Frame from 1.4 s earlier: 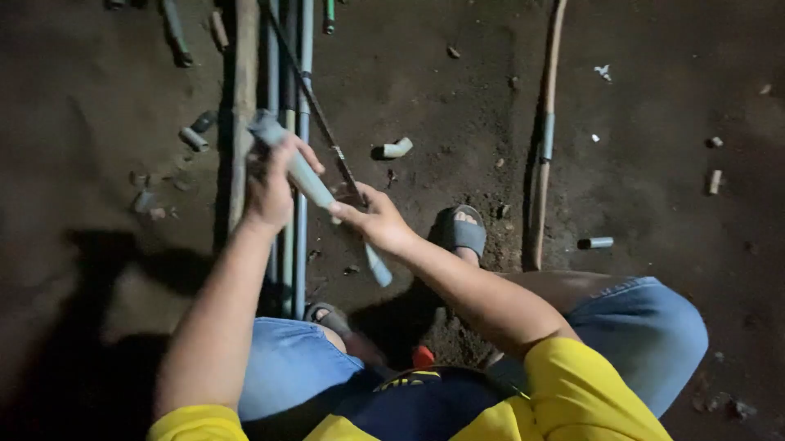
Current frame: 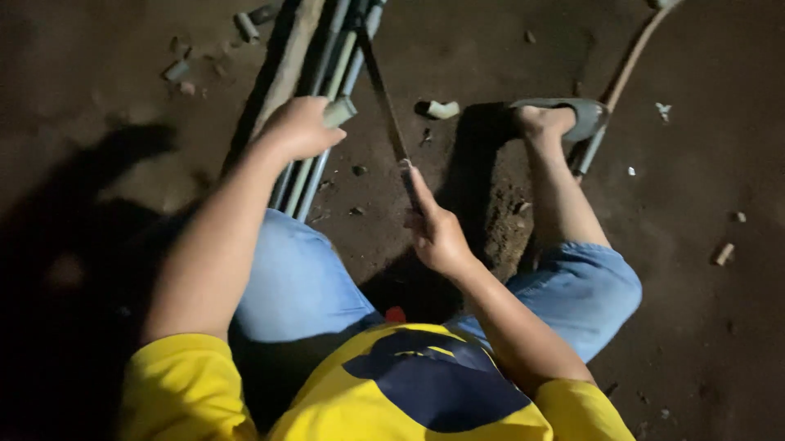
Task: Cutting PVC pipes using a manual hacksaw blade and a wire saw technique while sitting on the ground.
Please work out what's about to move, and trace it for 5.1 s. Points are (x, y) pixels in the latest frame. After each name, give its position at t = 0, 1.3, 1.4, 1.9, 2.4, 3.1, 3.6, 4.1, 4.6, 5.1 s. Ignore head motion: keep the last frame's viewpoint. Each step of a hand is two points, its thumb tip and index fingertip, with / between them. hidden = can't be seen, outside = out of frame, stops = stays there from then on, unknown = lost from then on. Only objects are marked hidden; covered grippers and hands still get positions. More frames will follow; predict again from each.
short grey PVC pipe: (336, 114) (309, 117) (324, 121) (343, 136) (319, 171) (346, 107) (381, 125) (388, 131) (338, 164) (357, 140)
hacksaw blade: (386, 108) (335, 137) (350, 143) (358, 130) (356, 113) (380, 152) (393, 138) (390, 120) (386, 144) (377, 144)
left hand: (342, 140)/(323, 120) (315, 140)/(307, 127) (325, 143)/(317, 129) (346, 153)/(338, 144) (364, 152)/(355, 159) (361, 125)/(341, 117) (381, 148)/(366, 134) (386, 153)/(377, 141) (375, 155)/(368, 148) (363, 163)/(350, 155)
right hand: (417, 227)/(412, 167) (402, 236)/(379, 183) (397, 234)/(376, 179) (398, 217)/(382, 166) (406, 210)/(399, 176) (420, 212)/(414, 189) (426, 209)/(419, 189) (424, 197)/(418, 175) (418, 203)/(415, 176) (403, 209)/(398, 181)

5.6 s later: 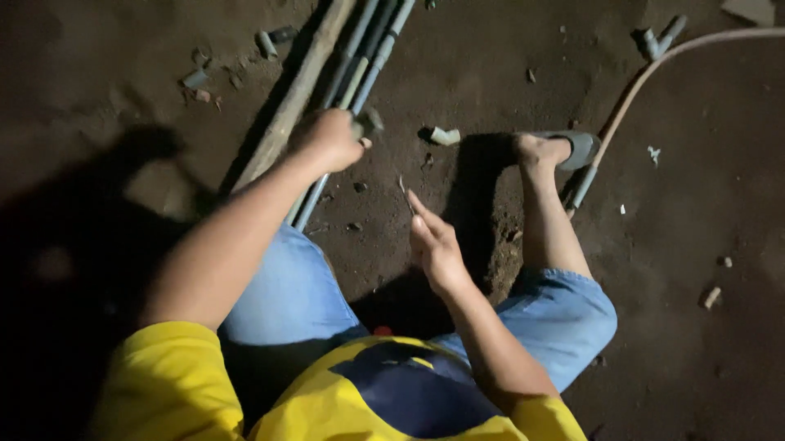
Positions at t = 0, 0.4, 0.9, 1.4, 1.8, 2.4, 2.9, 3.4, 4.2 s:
short grey PVC pipe: (358, 127) (354, 129) (367, 134) (343, 127) (343, 138) (342, 139) (359, 164) (355, 151) (354, 158)
hacksaw blade: (391, 159) (386, 161) (392, 144) (377, 156) (369, 150) (371, 161) (384, 186) (386, 189) (383, 195)
left hand: (366, 152)/(350, 145) (357, 145)/(350, 139) (368, 150)/(358, 144) (346, 142)/(336, 138) (348, 153)/(333, 146) (346, 157)/(330, 157) (358, 175)/(345, 170) (361, 166)/(345, 161) (358, 166)/(341, 164)
right hand: (415, 223)/(410, 197) (419, 228)/(414, 202) (421, 226)/(417, 201) (415, 228)/(410, 203) (401, 231)/(398, 206) (402, 229)/(390, 224) (399, 237)/(385, 237) (402, 244)/(391, 246) (404, 252)/(392, 255)

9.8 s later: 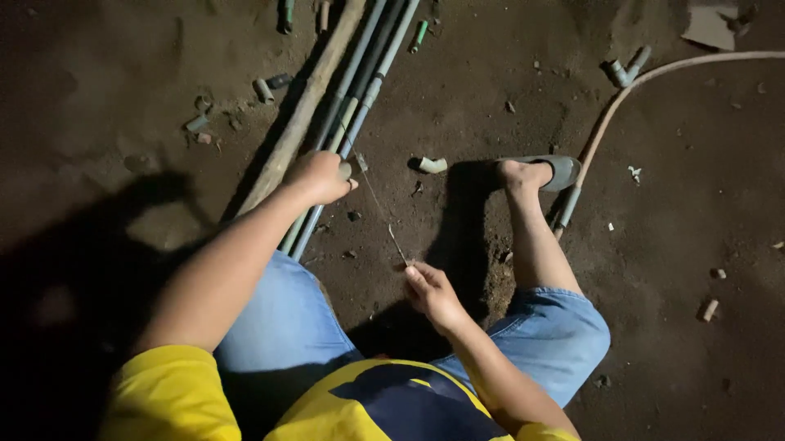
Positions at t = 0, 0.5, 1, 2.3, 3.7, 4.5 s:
short grey PVC pipe: (346, 169) (359, 184) (376, 171) (299, 192) (356, 186) (329, 185)
hacksaw blade: (381, 211) (385, 210) (395, 192) (416, 153) (369, 178) (355, 175)
left hand: (358, 186)/(340, 179) (360, 200)/(344, 189) (373, 191)/(362, 178) (402, 168)/(399, 166) (361, 203)/(343, 195) (341, 200)/(311, 194)
right hand: (408, 262)/(395, 271) (405, 261)/(397, 275) (424, 266)/(408, 268) (439, 245)/(439, 245) (393, 253)/(391, 228) (385, 254)/(378, 231)

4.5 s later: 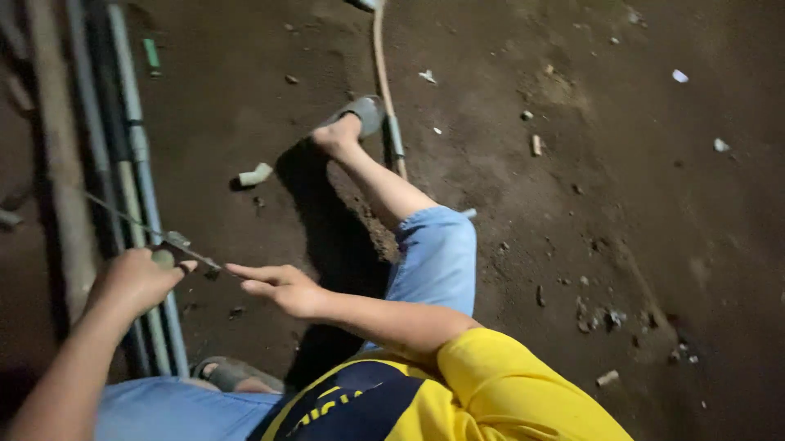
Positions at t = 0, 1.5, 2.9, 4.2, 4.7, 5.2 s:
short grey PVC pipe: (163, 257) (97, 254) (163, 255) (171, 247) (177, 253) (179, 252)
hacksaw blade: (164, 238) (129, 246) (162, 234) (203, 245) (205, 248) (212, 253)
left hand: (185, 264)/(152, 278) (129, 270)/(97, 277) (181, 264)/(158, 274) (193, 255)/(154, 271) (200, 260)/(163, 279) (194, 268)/(176, 271)
right hand: (253, 289)/(235, 272) (241, 295)/(222, 280) (254, 292)/(238, 274) (288, 301)/(269, 282) (293, 308)/(273, 287) (292, 307)/(279, 289)

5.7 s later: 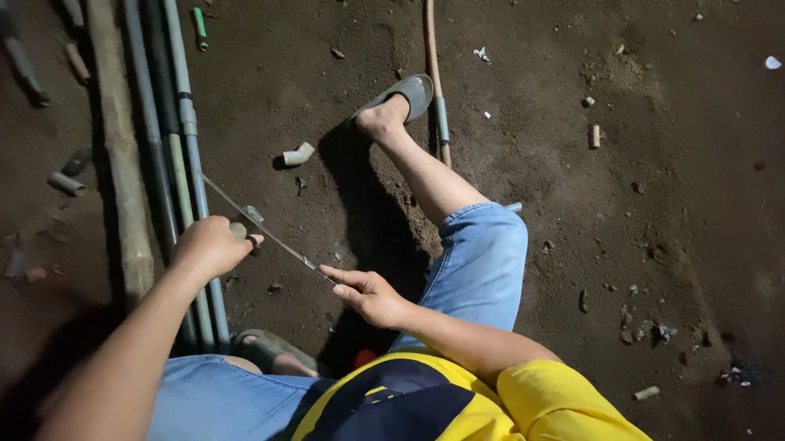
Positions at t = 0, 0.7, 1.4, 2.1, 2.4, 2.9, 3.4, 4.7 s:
short grey PVC pipe: (238, 229) (238, 234) (194, 225) (174, 229) (181, 228) (176, 231) (218, 227) (221, 204)
hacksaw blade: (269, 233) (269, 238) (243, 235) (230, 236) (232, 232) (233, 239) (254, 236) (280, 231)
left hand: (251, 245)/(230, 249) (248, 249)/(231, 251) (220, 233)/(193, 247) (199, 237)/(161, 256) (202, 238)/(169, 259) (201, 236)/(169, 254) (232, 237)/(201, 249) (239, 217)/(219, 219)
right hand: (338, 293)/(326, 272) (334, 295)/(320, 276) (328, 296)/(311, 276) (322, 301)/(304, 281) (321, 300)/(303, 281) (320, 299)/(302, 282) (319, 292)/(302, 272) (341, 282)/(328, 261)

